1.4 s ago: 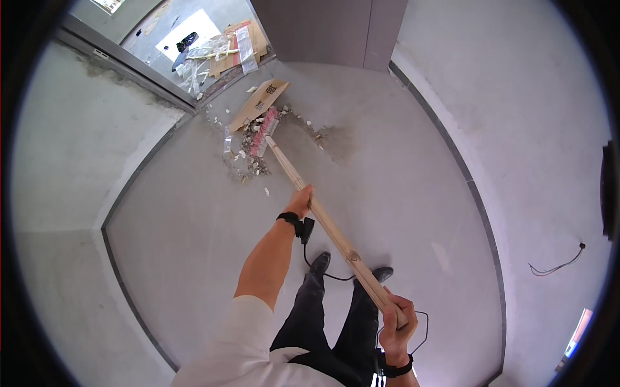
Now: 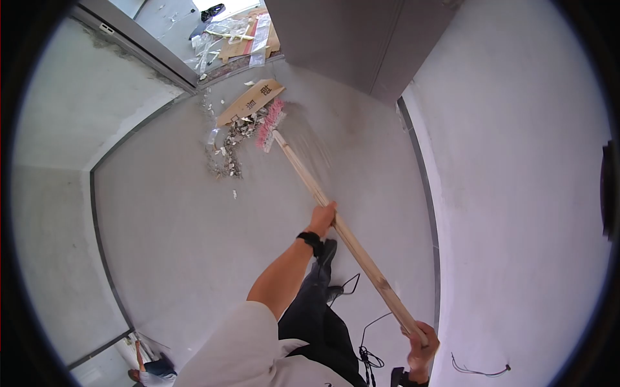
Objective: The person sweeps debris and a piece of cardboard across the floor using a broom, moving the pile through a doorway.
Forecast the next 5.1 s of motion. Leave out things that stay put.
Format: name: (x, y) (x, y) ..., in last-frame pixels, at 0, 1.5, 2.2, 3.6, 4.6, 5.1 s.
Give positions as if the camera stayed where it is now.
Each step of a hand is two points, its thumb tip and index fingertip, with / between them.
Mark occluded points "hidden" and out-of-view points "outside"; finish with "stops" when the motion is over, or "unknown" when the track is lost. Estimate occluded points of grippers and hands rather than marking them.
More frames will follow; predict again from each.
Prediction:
wooden broom with pink bristles: (322, 200) (361, 229) (408, 276) (400, 171) (407, 2) outside
left hand: (336, 205)/(336, 211) (376, 237)/(372, 248) (420, 298)/(419, 293) (427, 189)/(418, 202) (411, 42)/(414, 48) (273, 11)/(276, 12)
right hand: (414, 335)/(417, 326) (442, 338)/(445, 340) (483, 361)/(483, 362) (527, 258)/(528, 274) unknown

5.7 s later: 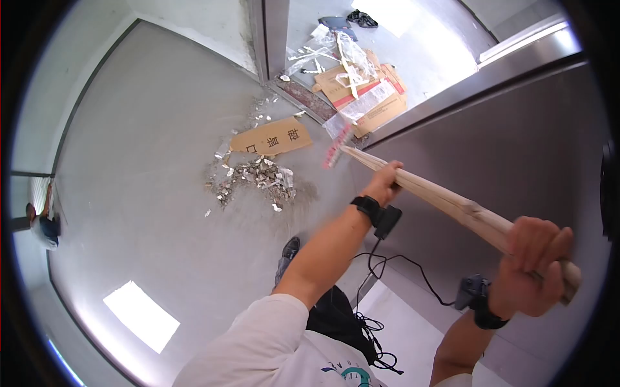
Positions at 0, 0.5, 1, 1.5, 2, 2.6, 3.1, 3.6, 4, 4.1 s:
wooden broom with pink bristles: (412, 184) (396, 129) (429, 112) (332, 202) (362, 132) (358, 86) (356, 47) (358, 61) (283, 123) (275, 129)
cardboard piece with printed characters: (271, 138) (271, 138) (271, 138) (271, 138) (271, 138) (215, 49) (224, 23) (219, 54) (265, 107) (265, 107)
pile of rubble debris: (257, 176) (257, 176) (257, 176) (257, 176) (247, 167) (240, 142) (238, 134) (225, 131) (201, 162) (201, 162)
left hand: (399, 162)/(399, 168) (387, 129)/(387, 132) (410, 105)/(413, 108) (319, 200)/(321, 200) (347, 133)/(351, 131) (362, 93)/(366, 91) (364, 60)/(371, 59) (381, 56)/(390, 63) (323, 111)/(334, 121) (312, 118)/(323, 127)
right hand: (558, 266)/(547, 264) (505, 62)/(510, 81) unknown

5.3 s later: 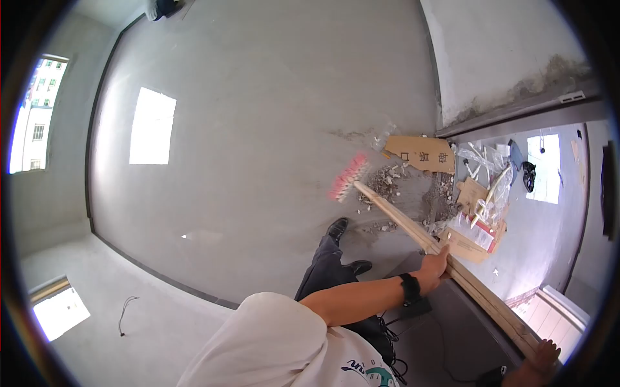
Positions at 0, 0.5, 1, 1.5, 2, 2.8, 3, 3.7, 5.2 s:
wooden broom with pink bristles: (422, 239) (256, 219) (292, 275) (199, 251) (151, 218) (169, 267) (191, 288) (170, 202) (390, 136)
left hand: (445, 243)/(446, 254) (248, 197)/(255, 200) (313, 232)/(317, 237) (237, 250)/(244, 256) (183, 204)/(188, 211) (202, 245)/(204, 249) (232, 264)/(233, 267) (203, 178)/(208, 185) (389, 152)/(386, 163)

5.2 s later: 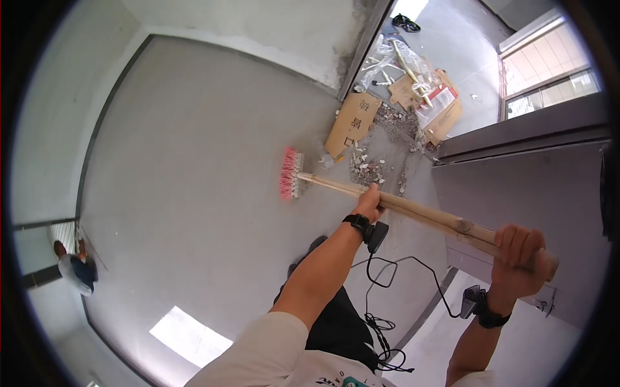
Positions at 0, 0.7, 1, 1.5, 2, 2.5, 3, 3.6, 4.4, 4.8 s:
wooden broom with pink bristles: (395, 203) (435, 45) (463, 59) (428, 258) (461, 170) (480, 104) (468, 106) (513, 174) (503, 104) (504, 105)
cardboard piece with printed characters: (353, 123) (395, 24) (412, 20) (399, 107) (399, 107) (478, 57) (484, 64) (399, 85) stops
pile of rubble debris: (366, 168) (366, 168) (366, 168) (366, 168) (494, 80) (500, 60) (506, 72) (520, 79) (517, 74) (534, 81)
clear plastic bottle: hidden (366, 45) (364, 126) stops
left hand: (375, 184)/(380, 189) (428, 72)/(430, 76) (456, 84)/(457, 95) (403, 259)/(394, 267) (426, 195)/(419, 198) (449, 126)/(444, 129) (437, 121)/(430, 124) (474, 212)/(468, 212) (462, 116)/(462, 116) (469, 120)/(464, 119)
right hand: (546, 253)/(527, 260) outside/(516, 15) unknown

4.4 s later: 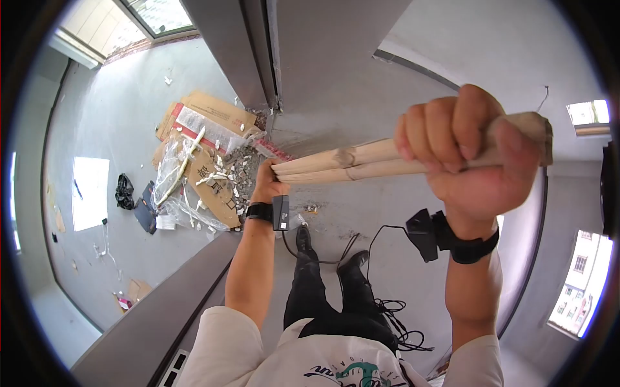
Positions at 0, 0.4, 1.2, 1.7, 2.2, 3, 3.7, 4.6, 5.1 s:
wooden broom with pink bristles: (310, 168) (352, 203) (355, 242) (417, 307) (440, 322) (349, 328) (380, 326) (302, 304) (329, 327)
pile of rubble debris: (243, 169) (291, 167) (240, 179) (240, 179) (240, 179) (240, 179) (240, 179) (203, 276) (235, 179)
clear plastic bottle: (296, 224) (296, 224) (296, 224) (296, 266) (386, 328) (339, 330) (234, 222) stops
left hand: (280, 161)/(280, 162) (314, 177)/(316, 186) (337, 214)/(335, 218) (391, 271)/(390, 274) (422, 290)/(422, 292) (316, 279)/(316, 282) (366, 296)/(365, 301) (305, 255)/(307, 259) (325, 280)/(326, 282)
right hand: (520, 131)/(482, 150) (566, 244)/(547, 255) (526, 304)/(512, 310) (518, 357)/(510, 359) (494, 381)/(494, 377) outside/(438, 385) (498, 372)/(491, 370) outside outside

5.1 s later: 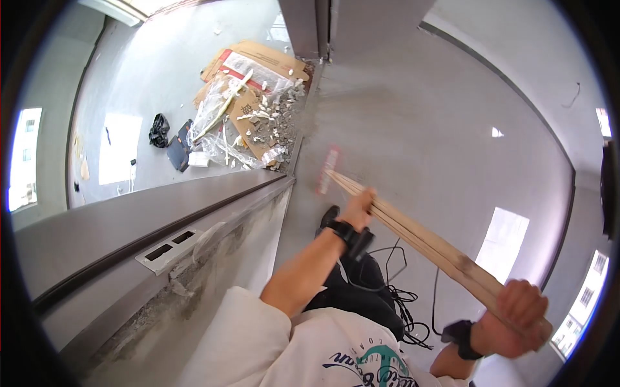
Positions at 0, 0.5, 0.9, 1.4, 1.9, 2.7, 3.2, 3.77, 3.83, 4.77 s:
wooden broom with pink bristles: (387, 215) (426, 237) (471, 256) (444, 251) (496, 295) (507, 307) (527, 257) (545, 232) (551, 230) (565, 171)
left hand: (374, 190)/(375, 194) (408, 213)/(406, 219) (460, 243)/(458, 249) (415, 228)/(413, 232) (480, 278)/(475, 283) (489, 285)/(484, 286) (498, 235)/(496, 236) (521, 216)/(519, 222) (530, 216)/(527, 221) (546, 164)/(544, 168)
right hand: (535, 328)/(517, 327) (535, 351)/(522, 355) (525, 341)/(522, 335) (525, 349)/(513, 353) (533, 366)/(528, 363) (531, 366)/(524, 370) (566, 304)/(560, 305) unknown

